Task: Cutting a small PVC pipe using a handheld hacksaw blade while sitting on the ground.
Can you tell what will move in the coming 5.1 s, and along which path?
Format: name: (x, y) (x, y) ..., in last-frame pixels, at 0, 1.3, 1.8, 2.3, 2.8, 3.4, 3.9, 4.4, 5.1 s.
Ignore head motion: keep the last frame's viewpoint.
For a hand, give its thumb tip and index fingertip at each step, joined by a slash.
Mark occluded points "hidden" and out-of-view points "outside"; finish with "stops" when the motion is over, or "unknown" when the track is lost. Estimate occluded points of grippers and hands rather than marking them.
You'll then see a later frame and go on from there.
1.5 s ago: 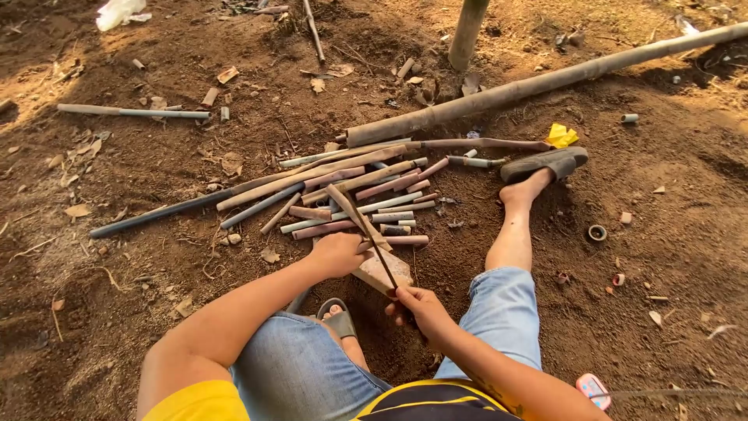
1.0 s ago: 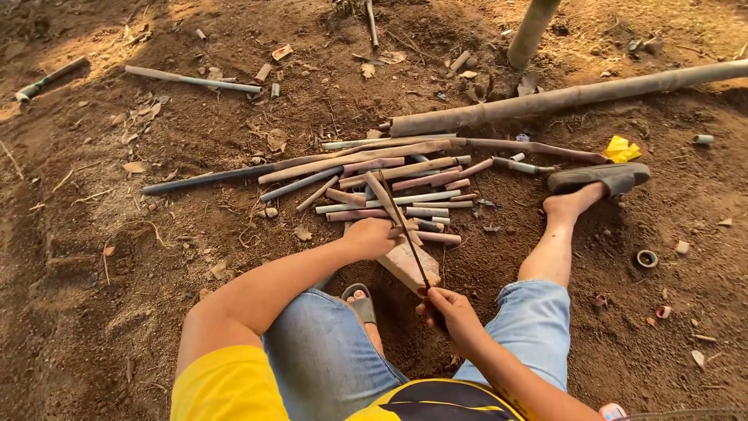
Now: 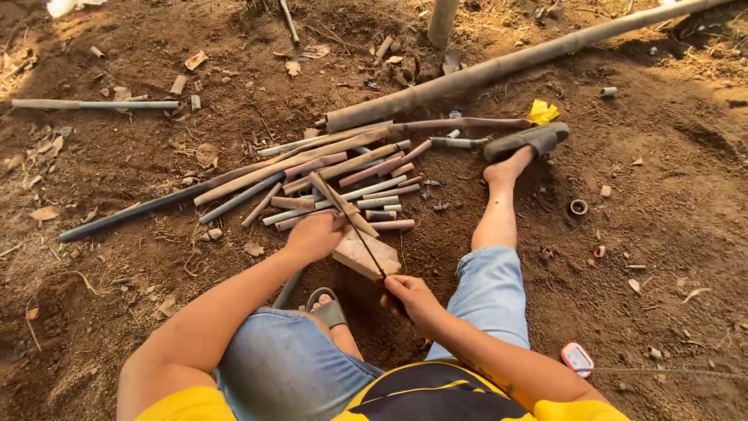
hacksaw blade: (366, 247) (367, 241) (368, 241) (365, 244) (360, 223) (361, 229) (361, 229) (362, 231) (372, 264)
short brownish PVC pipe: (340, 222) (350, 232) (346, 222) (345, 232) (359, 234) (350, 228) (357, 233) stops
left hand: (346, 228)/(333, 235) (352, 239)/(341, 244) (348, 235)/(339, 239) (349, 239)/(341, 248) (361, 243)/(346, 243) (357, 234)/(344, 245) (360, 243)/(344, 244) stops
right hand: (387, 278)/(378, 285) (390, 271)/(382, 255) (390, 270)/(382, 256) (390, 270)/(382, 259) (393, 270)/(382, 258) (393, 273)/(382, 263) (392, 271)/(385, 278) (391, 274)/(379, 269) (383, 318)/(374, 319)

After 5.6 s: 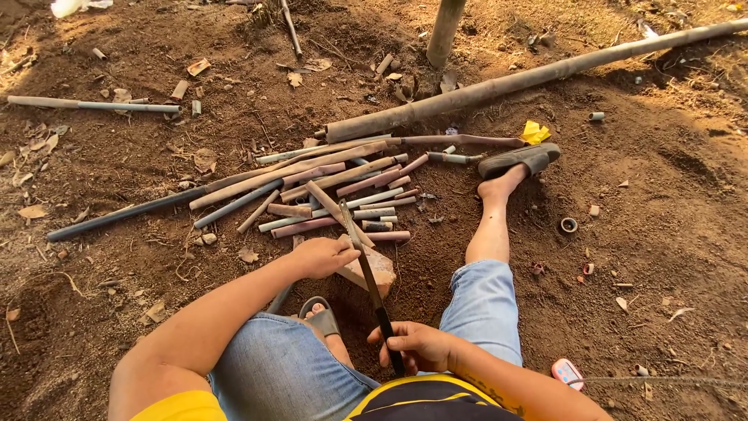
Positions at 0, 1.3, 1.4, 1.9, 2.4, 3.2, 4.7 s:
hacksaw blade: (368, 278) (369, 285) (368, 280) (369, 275) (372, 281) (367, 279) (392, 296)
short brownish PVC pipe: (348, 248) (349, 259) (350, 256) (345, 244) (351, 253) (340, 257) (319, 285)
left hand: (355, 254)/(345, 259) (358, 267)/(344, 265) (358, 264)/(342, 262) (355, 245)/(334, 251) (359, 262)/(342, 260) (350, 270)/(331, 263) (374, 276)/(353, 270)
right hand: (389, 340)/(374, 338) (385, 349)/(383, 355) (384, 344)/(382, 352) (384, 338)/(383, 352) (385, 325)/(385, 345) (388, 310)/(384, 333) (415, 335)/(409, 332)

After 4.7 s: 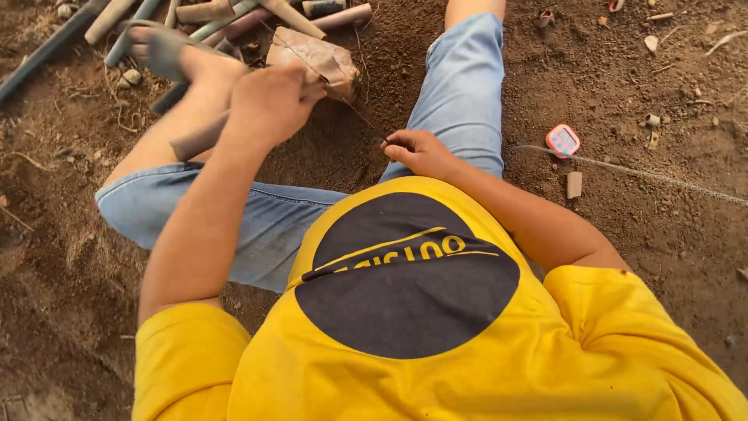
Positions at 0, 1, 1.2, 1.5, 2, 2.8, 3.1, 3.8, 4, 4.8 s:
hacksaw blade: (355, 111) (350, 83) (346, 82) (342, 78) (360, 80) (358, 95) (353, 95) (346, 103) stops
short brownish PVC pipe: (251, 117) (295, 142) (291, 150) (294, 156) (309, 132) (339, 86) (353, 95) (362, 107) stops
left hand: (318, 90)/(290, 88) (342, 86)/(338, 89) (329, 79)/(329, 81) (337, 81)/(334, 84) (336, 69)/(336, 78) (342, 94)/(335, 93) (358, 107)/(354, 109) (364, 119)/(359, 120) stops
right hand: (389, 151)/(384, 149) (402, 147)/(387, 110) (406, 149)/(387, 115) (395, 138)/(374, 101) (405, 130)/(378, 93) (402, 143)/(383, 110) (398, 146)/(381, 115) (397, 150)/(373, 119) (399, 147)/(375, 114) (391, 148)/(369, 118)

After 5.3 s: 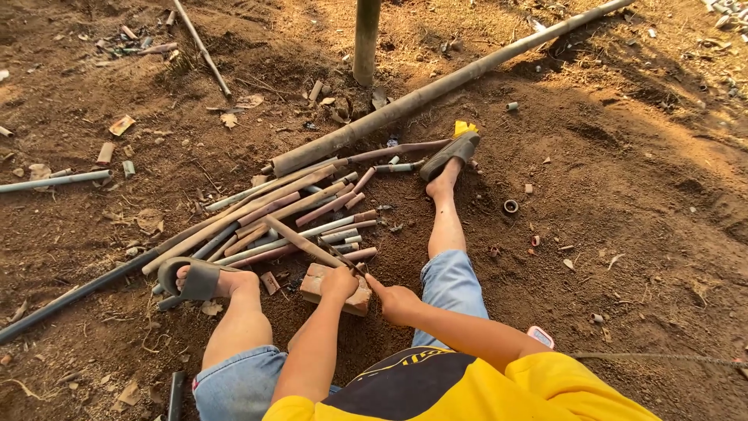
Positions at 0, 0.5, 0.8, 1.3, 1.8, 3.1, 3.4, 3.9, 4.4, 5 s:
hacksaw blade: (347, 262) (344, 268) (346, 265) (343, 267) (343, 266) (331, 242) (295, 228) (282, 227) (285, 236) (290, 236)
short brownish PVC pipe: (355, 270) (348, 269) (354, 277) (353, 275) (347, 273) (272, 294) (303, 247) (274, 228) (289, 243) (298, 248)
left hand: (356, 277)/(348, 280) (349, 279)/(344, 282) (355, 284)/(352, 286) (353, 285)/(347, 287) (350, 282)/(343, 284) (336, 263)/(328, 266) (305, 255)/(295, 261) (276, 237)/(270, 243) (297, 243)/(290, 250) (305, 256)/(294, 264)
right hand: (389, 300)/(369, 275) (388, 304)/(365, 280) (384, 303)/(363, 277) (384, 306)/(362, 277) (386, 308)/(366, 282) (367, 289)/(354, 261) (337, 270)/(324, 242) (326, 269)/(318, 256) (332, 264)/(324, 262) (330, 270)/(324, 257)

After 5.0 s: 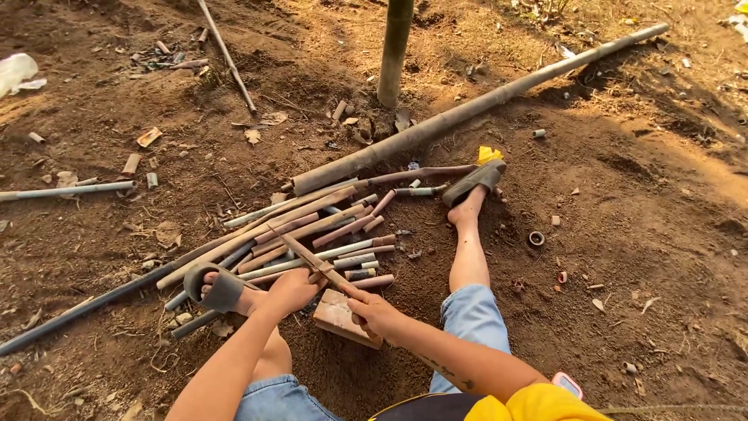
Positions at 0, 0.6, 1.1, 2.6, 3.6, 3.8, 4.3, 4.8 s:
hacksaw blade: (311, 263) (310, 261) (322, 272) (322, 282) (338, 303) (346, 303) (374, 320) (382, 338)
short brownish PVC pipe: (318, 275) (318, 273) (320, 270) (301, 267) (315, 289) (320, 291) (283, 342) (283, 371)
left hand: (324, 284)/(313, 291) (319, 277)/(316, 291) (320, 274)/(316, 290) (300, 270)/(296, 280) (313, 304)/(301, 297) (317, 303)/(310, 298) (354, 314)/(333, 313) (361, 325)/(351, 323)
right hand: (350, 300)/(343, 285) (349, 300)/(341, 283) (347, 297)/(339, 285) (351, 313)/(337, 298) (373, 340)/(365, 348) (385, 341)/(371, 346) (410, 356)/(396, 351) (419, 364)/(396, 363)

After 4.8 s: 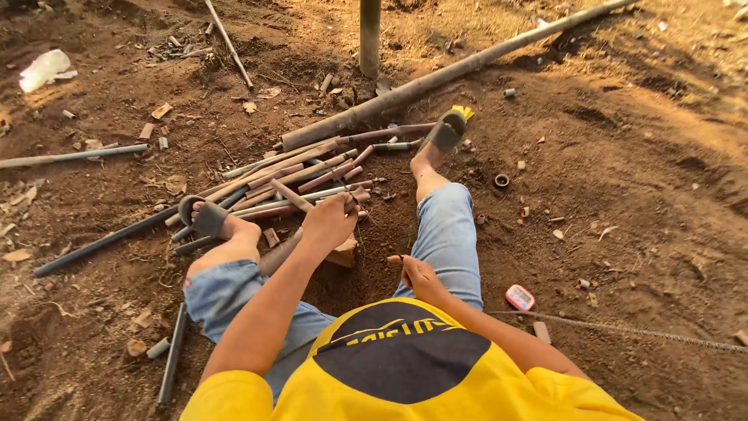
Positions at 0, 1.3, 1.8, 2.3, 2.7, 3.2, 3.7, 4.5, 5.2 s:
hacksaw blade: (376, 236) (374, 166) (383, 208) (372, 212) (371, 213) (346, 179) (342, 185) (341, 180) (379, 184)
short brownish PVC pipe: (292, 243) (287, 186) (360, 196) (363, 209) (316, 234) (340, 183) (309, 166) (314, 163) (352, 189)
left hand: (356, 210)/(348, 213) (348, 152)/(336, 148) (362, 201)/(352, 203) (363, 214)/(355, 216) (353, 214)/(353, 217) (351, 189)/(347, 189) (319, 167)/(315, 174) (319, 165)/(315, 173) (352, 196)/(347, 192)
right hand: (407, 256)/(389, 259) (414, 213)/(403, 199) (405, 236)/(395, 229) (394, 238)/(390, 234) (398, 236)/(392, 231) (401, 220)/(392, 204) (406, 224)/(392, 212) (399, 224)/(387, 211) (409, 217)/(395, 208)

